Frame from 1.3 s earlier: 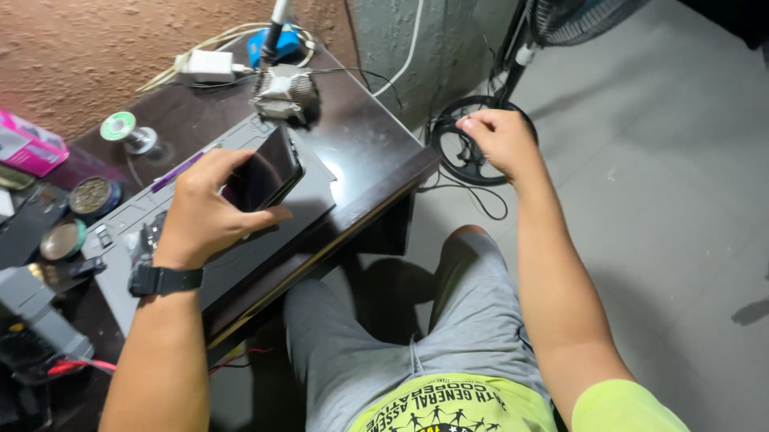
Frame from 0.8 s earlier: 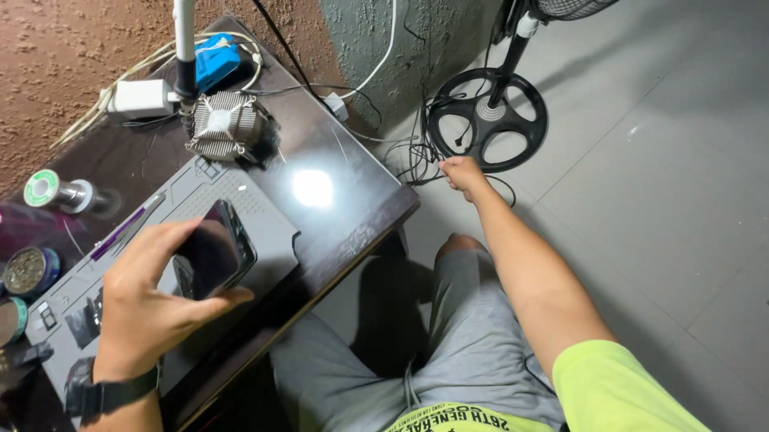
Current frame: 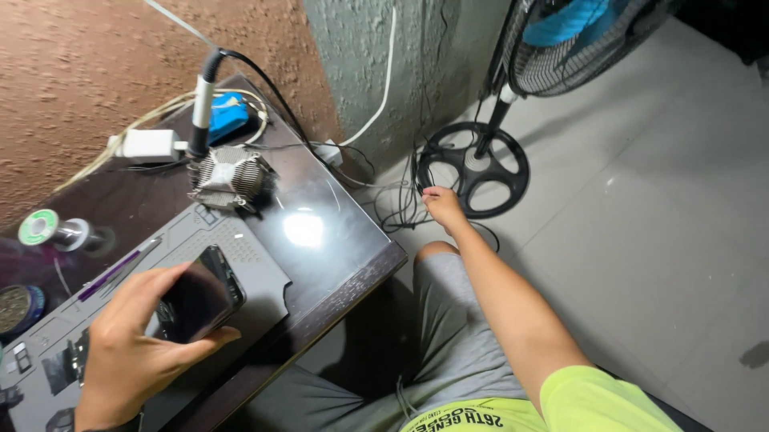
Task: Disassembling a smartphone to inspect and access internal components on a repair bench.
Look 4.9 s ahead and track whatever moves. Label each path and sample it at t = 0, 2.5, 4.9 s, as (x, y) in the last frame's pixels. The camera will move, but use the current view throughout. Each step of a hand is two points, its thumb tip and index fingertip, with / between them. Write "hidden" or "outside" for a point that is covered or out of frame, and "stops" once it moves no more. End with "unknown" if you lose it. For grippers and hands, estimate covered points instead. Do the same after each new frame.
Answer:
black smartphone screen panel: (196, 299) (176, 279) (142, 330)
smartphone body with exposed internals: (204, 302) hidden (158, 331)
white charger plug: hidden outside (407, 219)
thin black charging cable: (410, 206) hidden (408, 255)
left hand: (229, 331)/(188, 270) (200, 307)/(150, 258) (133, 336)/(127, 299)
right hand: (423, 195)/(421, 191) outside (418, 236)/(414, 227)

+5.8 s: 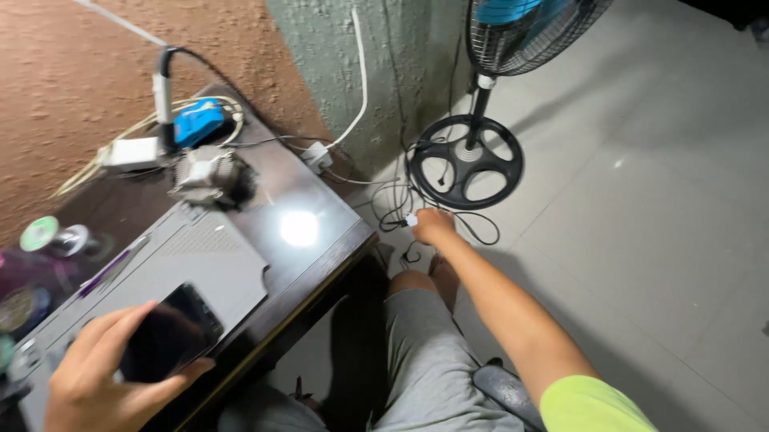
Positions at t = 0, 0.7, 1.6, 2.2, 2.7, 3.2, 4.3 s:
black smartphone screen panel: (166, 336) (224, 302) (106, 242) (128, 223) (138, 219) (131, 225) (129, 221)
smartphone body with exposed internals: (175, 338) (248, 292) (122, 226) (138, 209) (151, 205) (143, 217) (130, 240)
left hand: (206, 358)/(157, 305) (244, 343)/(205, 287) (62, 240)/(151, 227) (122, 218)/(151, 200) (150, 222)/(162, 197) (86, 237)/(121, 208) (43, 265)/(71, 218)
right hand: (416, 226)/(420, 222) (301, 296)/(279, 270) (189, 227)/(176, 203) (164, 279)/(151, 209) (177, 278)/(154, 203) (173, 288)/(148, 207) (190, 259)/(160, 203)

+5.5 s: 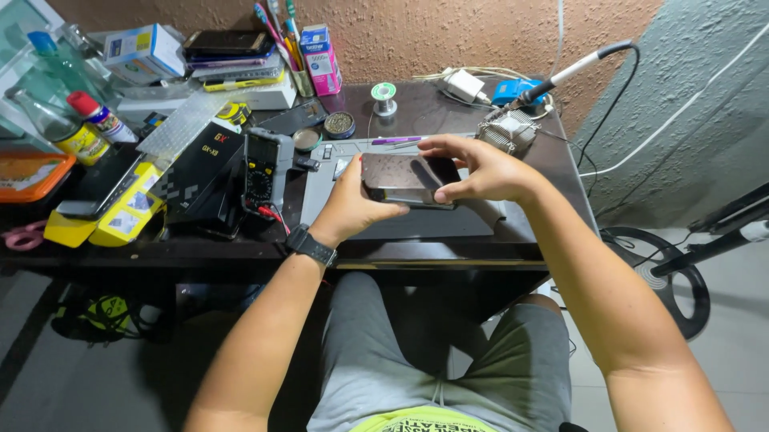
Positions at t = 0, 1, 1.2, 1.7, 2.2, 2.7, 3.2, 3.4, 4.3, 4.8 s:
black smartphone screen panel: (408, 173) (394, 182) (396, 183) (387, 183) (385, 192) (381, 196) stops
left hand: (407, 210)/(383, 155) (391, 222)/(371, 141) (402, 216)/(392, 146) (391, 214)/(384, 146) (381, 227)/(387, 165) (379, 229)/(384, 170) stops
right hand: (436, 200)/(419, 142) (417, 200)/(393, 150) (412, 207)/(385, 156) (412, 188)/(403, 140) (460, 197)/(452, 200) (464, 216)/(446, 210) (460, 217)/(443, 208) (461, 208)/(444, 200) (440, 190)/(427, 201) (444, 183)/(428, 199)

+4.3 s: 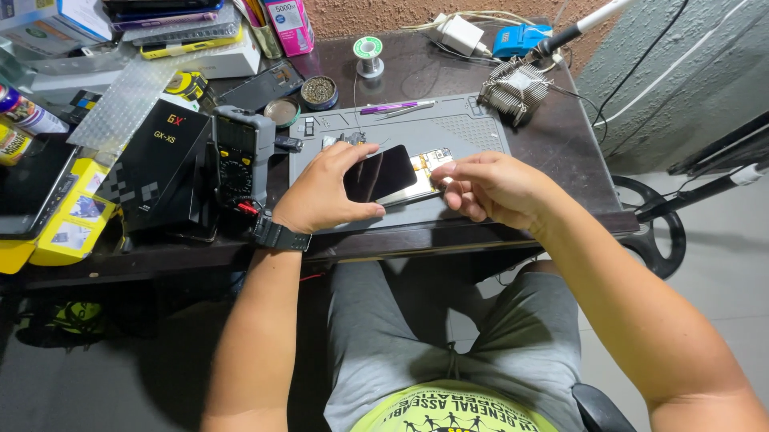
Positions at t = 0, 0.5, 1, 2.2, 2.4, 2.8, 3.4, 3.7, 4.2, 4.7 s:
metal tweezers: (410, 109) (410, 109) (410, 109) (410, 109) (410, 109) (410, 109) (410, 109) (410, 109) (429, 126) (450, 145)
right hand: (446, 166)/(430, 177) (451, 157)/(432, 175) (459, 155)/(437, 171) (430, 162)/(428, 166) (429, 159)/(429, 167) (429, 153)/(429, 162) (427, 153)/(429, 165) (410, 117)/(409, 115) (396, 121)/(406, 118) (455, 145)/(450, 136)

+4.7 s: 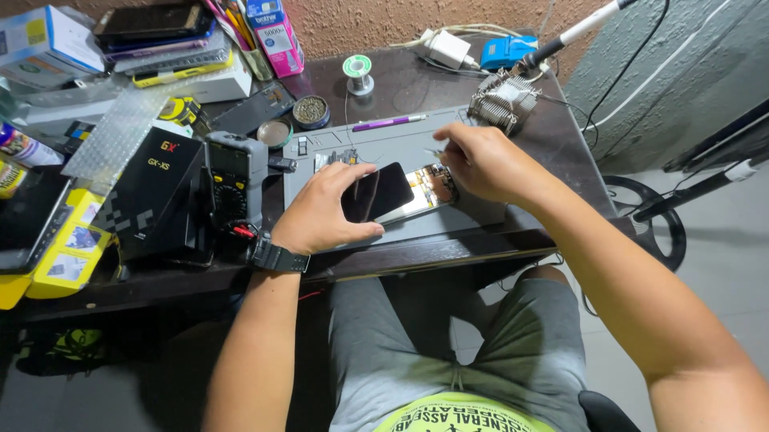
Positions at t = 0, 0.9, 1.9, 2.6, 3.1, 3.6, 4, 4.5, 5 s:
black smartphone screen panel: (374, 194) (373, 194) (372, 192) (366, 185) (350, 157) (142, 118) (37, 131) (38, 192) (152, 154)
metal tweezers: (442, 155) (442, 188) (449, 182) (481, 173) (484, 177) (485, 176) (488, 173) (492, 168) (494, 167)
left hand: (378, 230)/(376, 167) (380, 229)/(375, 167) (379, 229)/(375, 164) (377, 222)/(368, 159) (374, 193)/(345, 130) (197, 154)/(118, 94) (87, 154)/(27, 121) (76, 231)/(29, 197) (179, 180)/(134, 153)
right hand: (447, 155)/(442, 146) (443, 185)/(435, 186) (449, 185)/(445, 183) (484, 176)/(479, 164) (477, 174)/(479, 150) (480, 177)/(480, 151) (481, 175)/(482, 150) (485, 172)/(485, 149) (488, 172)/(489, 151)

